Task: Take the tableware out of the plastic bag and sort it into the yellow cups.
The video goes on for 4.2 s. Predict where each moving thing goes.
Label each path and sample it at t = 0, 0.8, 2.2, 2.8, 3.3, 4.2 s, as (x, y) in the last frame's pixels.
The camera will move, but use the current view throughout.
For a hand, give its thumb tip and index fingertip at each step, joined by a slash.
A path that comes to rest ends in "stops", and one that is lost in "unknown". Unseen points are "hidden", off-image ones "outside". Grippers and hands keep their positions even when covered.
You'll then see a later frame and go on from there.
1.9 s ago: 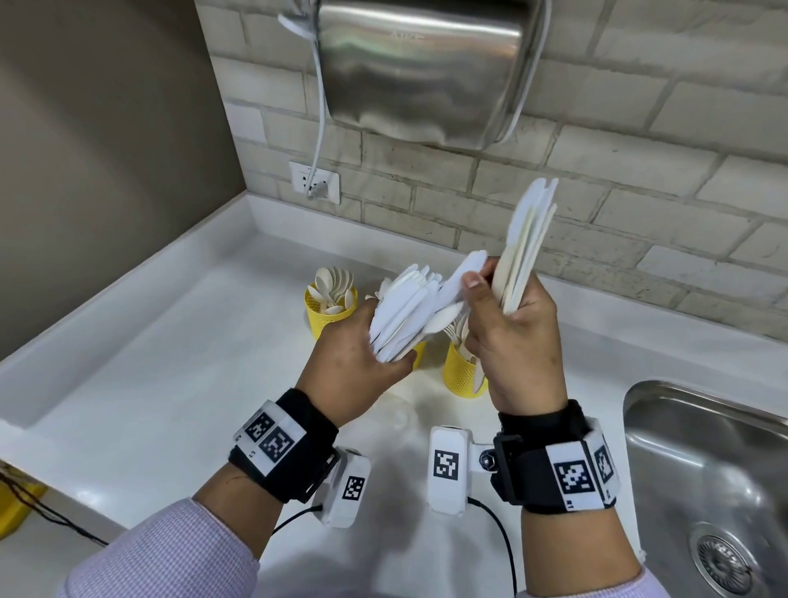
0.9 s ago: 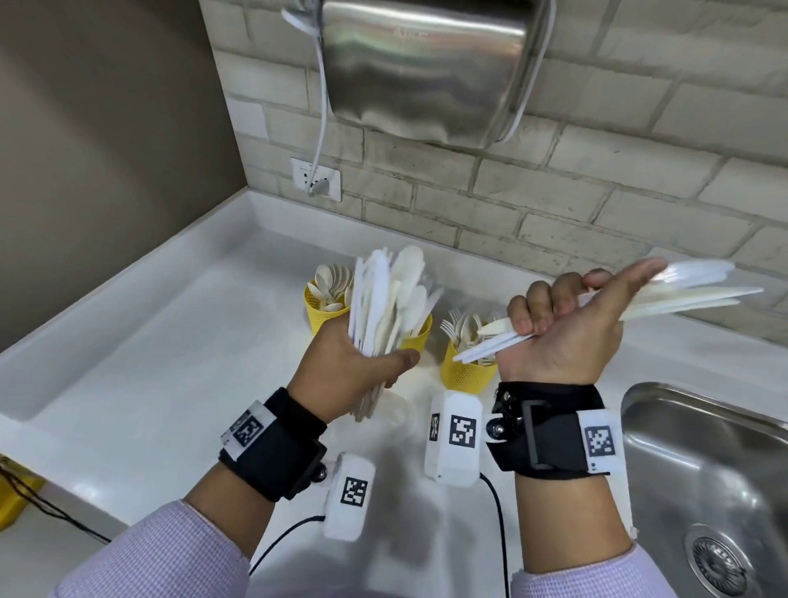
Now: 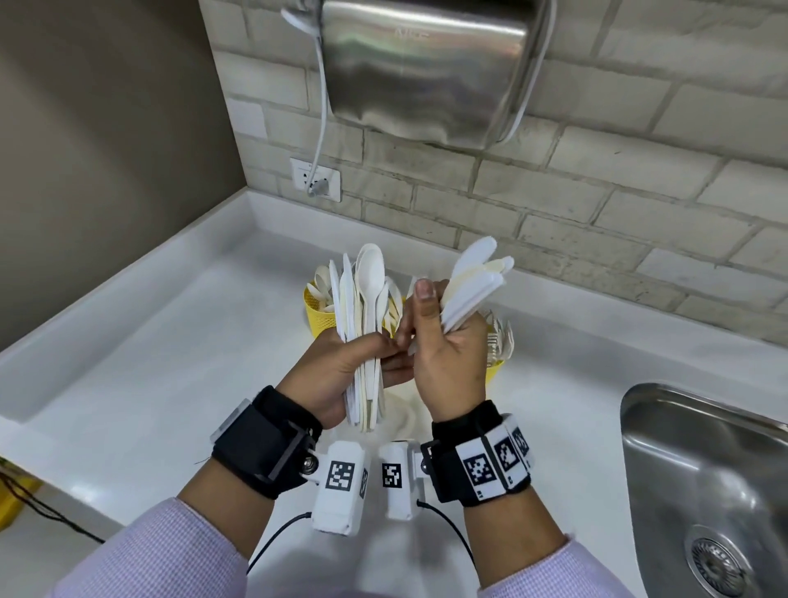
bunch of mixed white plastic cutlery: (362, 329) (384, 314) (384, 312) (375, 309) (378, 312) (382, 307)
bunch of white plastic knives: (465, 293) (460, 258) (512, 258) (425, 282) (426, 277) (488, 257)
left hand: (399, 350)/(408, 341) (392, 341)/(379, 342) (392, 339)/(384, 337) (388, 336)/(372, 330) (387, 338)/(371, 331) (391, 335)/(376, 315)
right hand: (424, 281)/(413, 334) (418, 280)/(421, 281) (447, 264)/(455, 265) (398, 301)/(407, 297) (399, 300)/(405, 298) (440, 271)/(448, 285)

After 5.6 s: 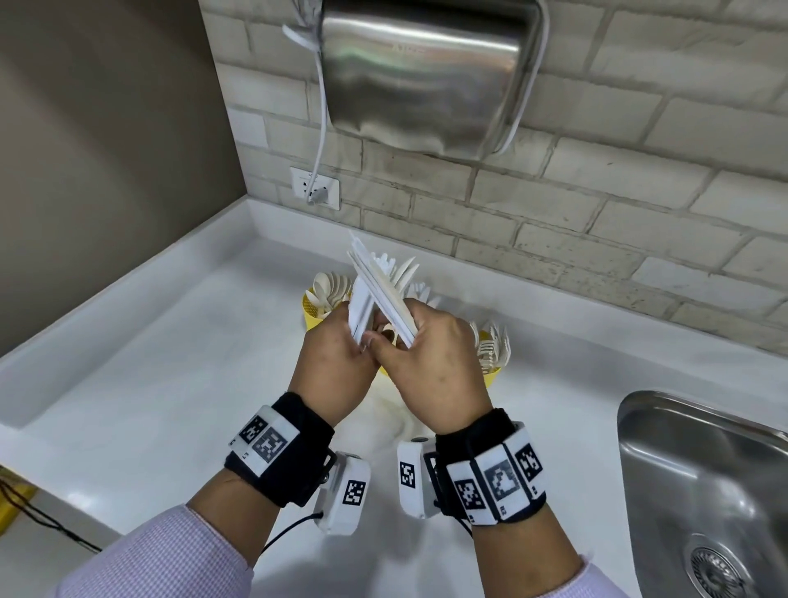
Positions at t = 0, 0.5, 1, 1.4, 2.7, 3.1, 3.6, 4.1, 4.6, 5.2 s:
bunch of mixed white plastic cutlery: (362, 313) (362, 309) (371, 308) (367, 307) (372, 307) (363, 313) (377, 312) (390, 315) stops
bunch of white plastic knives: (388, 298) (398, 289) (433, 276) (411, 282) (460, 266) (407, 284) (432, 266) (470, 258) (476, 252) (507, 250)
left hand: (371, 340)/(377, 336) (377, 332)/(371, 320) (383, 330)/(370, 316) (380, 328)/(366, 313) (405, 328)/(406, 324) (391, 336)/(397, 334) (401, 337)/(397, 328) (403, 341)/(386, 310) (407, 345)/(393, 313) (416, 356)/(405, 335)
right hand: (368, 334)/(380, 327) (375, 327)/(377, 332) (403, 297)/(404, 306) (384, 306)/(393, 318) (407, 292)/(411, 274) (385, 305)/(396, 281) (405, 296)/(411, 311) (436, 272)/(434, 285) (440, 275)/(437, 271) (451, 267)/(452, 265)

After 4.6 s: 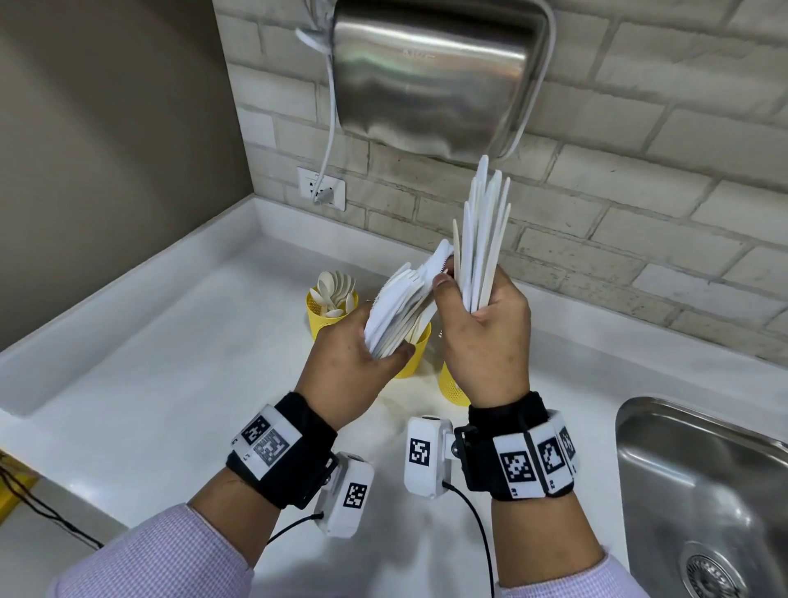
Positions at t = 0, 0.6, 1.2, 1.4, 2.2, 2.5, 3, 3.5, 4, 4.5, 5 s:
bunch of mixed white plastic cutlery: (398, 314) (398, 318) (409, 328) (410, 328) (403, 332) (403, 328) (405, 329) (397, 328) (390, 334) (374, 338) (373, 340)
bunch of white plastic knives: (480, 253) (511, 252) (519, 245) (540, 239) (553, 278) (565, 301) (512, 252) (571, 303) (610, 290) (478, 290) (474, 290)
left hand: (410, 344)/(396, 311) (418, 354)/(408, 334) (428, 373)/(418, 356) (432, 375)/(421, 356) (427, 360)/(420, 355) (424, 358)/(413, 360) (426, 361)/(416, 360) (423, 358)/(407, 365) (422, 365)/(398, 384) (411, 339)/(422, 347) (408, 339)/(420, 345)
right hand: (444, 274)/(442, 271) (455, 267)/(457, 266) (463, 266)/(466, 272) (483, 253)/(480, 268) (527, 260)/(511, 263) (564, 254)/(549, 278) (453, 275)/(461, 292) (563, 264)/(548, 267) (588, 244)/(575, 288) (418, 293)/(421, 314) (421, 292)/(424, 308)

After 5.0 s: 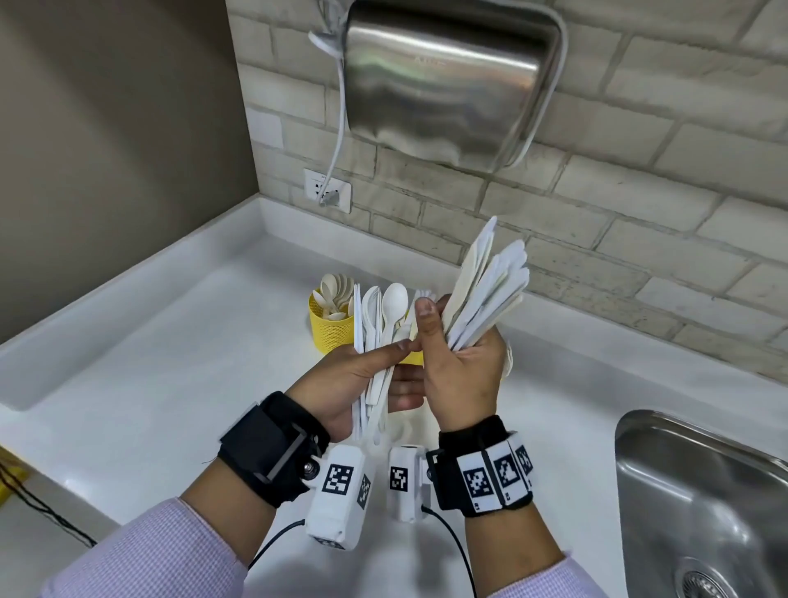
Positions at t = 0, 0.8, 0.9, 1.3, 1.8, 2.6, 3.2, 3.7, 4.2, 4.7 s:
bunch of mixed white plastic cutlery: (376, 345) (373, 335) (375, 330) (383, 328) (384, 325) (397, 328) (397, 329) (394, 325) (379, 331) (373, 328)
bunch of white plastic knives: (480, 300) (506, 283) (502, 269) (455, 269) (439, 268) (513, 257) (589, 281) (609, 298) (538, 281) (477, 298)
left hand: (412, 345)/(423, 352) (405, 338)/(414, 345) (404, 341)/(403, 351) (414, 348)/(404, 355) (411, 353)/(404, 346) (421, 361)/(410, 346) (419, 359)/(411, 341) (427, 367)/(400, 369) (411, 332)/(420, 339) (404, 326)/(416, 327)
right hand: (426, 299)/(429, 316) (453, 280)/(444, 305) (448, 272)/(449, 277) (419, 289)/(425, 281) (407, 293)/(412, 298) (470, 279)/(468, 312) (526, 274)/(503, 286) (573, 261)/(566, 279) (470, 267)/(462, 287) (421, 294)/(422, 305)

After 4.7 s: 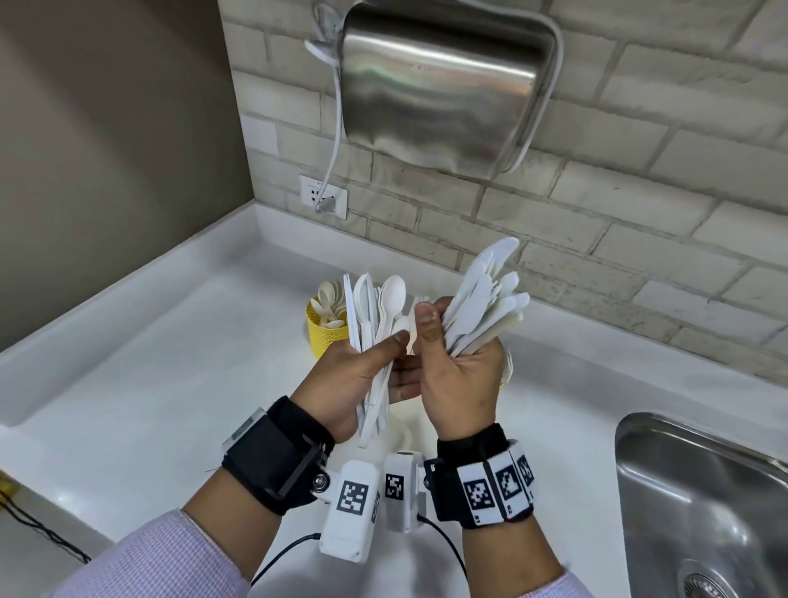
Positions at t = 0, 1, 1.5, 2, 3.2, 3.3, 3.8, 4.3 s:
bunch of mixed white plastic cutlery: (373, 338) (396, 329) (400, 343) (399, 340) (356, 320) stops
bunch of white plastic knives: (480, 308) (481, 251) (524, 204) (599, 213) (414, 308) (415, 306) (408, 330) (408, 330)
left hand: (405, 335)/(416, 336) (422, 349)/(413, 367) (421, 372)/(403, 397) (420, 369)/(398, 390) (384, 334)/(369, 363) (388, 336)/(375, 362) (390, 335)/(383, 364) (386, 330)/(389, 347)
right hand: (423, 304)/(424, 315) (440, 287)/(434, 278) (469, 242)/(470, 249) (525, 223)/(522, 236) (395, 301)/(416, 282) (396, 301)/(414, 281) (440, 280)/(433, 265) (413, 287)/(415, 301)

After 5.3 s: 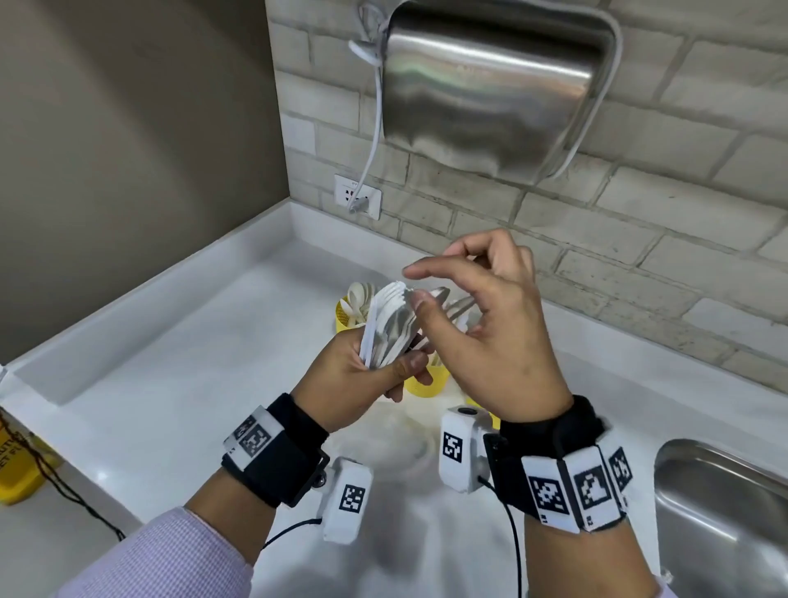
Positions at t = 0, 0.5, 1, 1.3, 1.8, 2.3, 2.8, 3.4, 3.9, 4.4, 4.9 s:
small bunch of white plastic spoons: hidden hidden hidden hidden (440, 305) (470, 317) (438, 324) (446, 320) (442, 325) (453, 325) (508, 318)
left hand: (420, 352)/(420, 365) (421, 354)/(418, 356) (420, 351)/(417, 352) (414, 345)/(419, 364) (408, 338)/(426, 347) (424, 344)/(414, 373) (425, 342)/(421, 353) (414, 329)/(415, 362) (419, 331)/(417, 371) (414, 329)/(423, 369) (389, 307)/(423, 351)
right hand: (417, 292)/(410, 272) (422, 302)/(412, 294) (434, 279)/(428, 280) (439, 288)/(431, 270) (458, 283)/(453, 297) (469, 289)/(461, 281) (434, 298)/(438, 308) (457, 292)/(451, 292) (444, 299)/(440, 295) (462, 297)/(455, 290) (521, 269)/(509, 275)

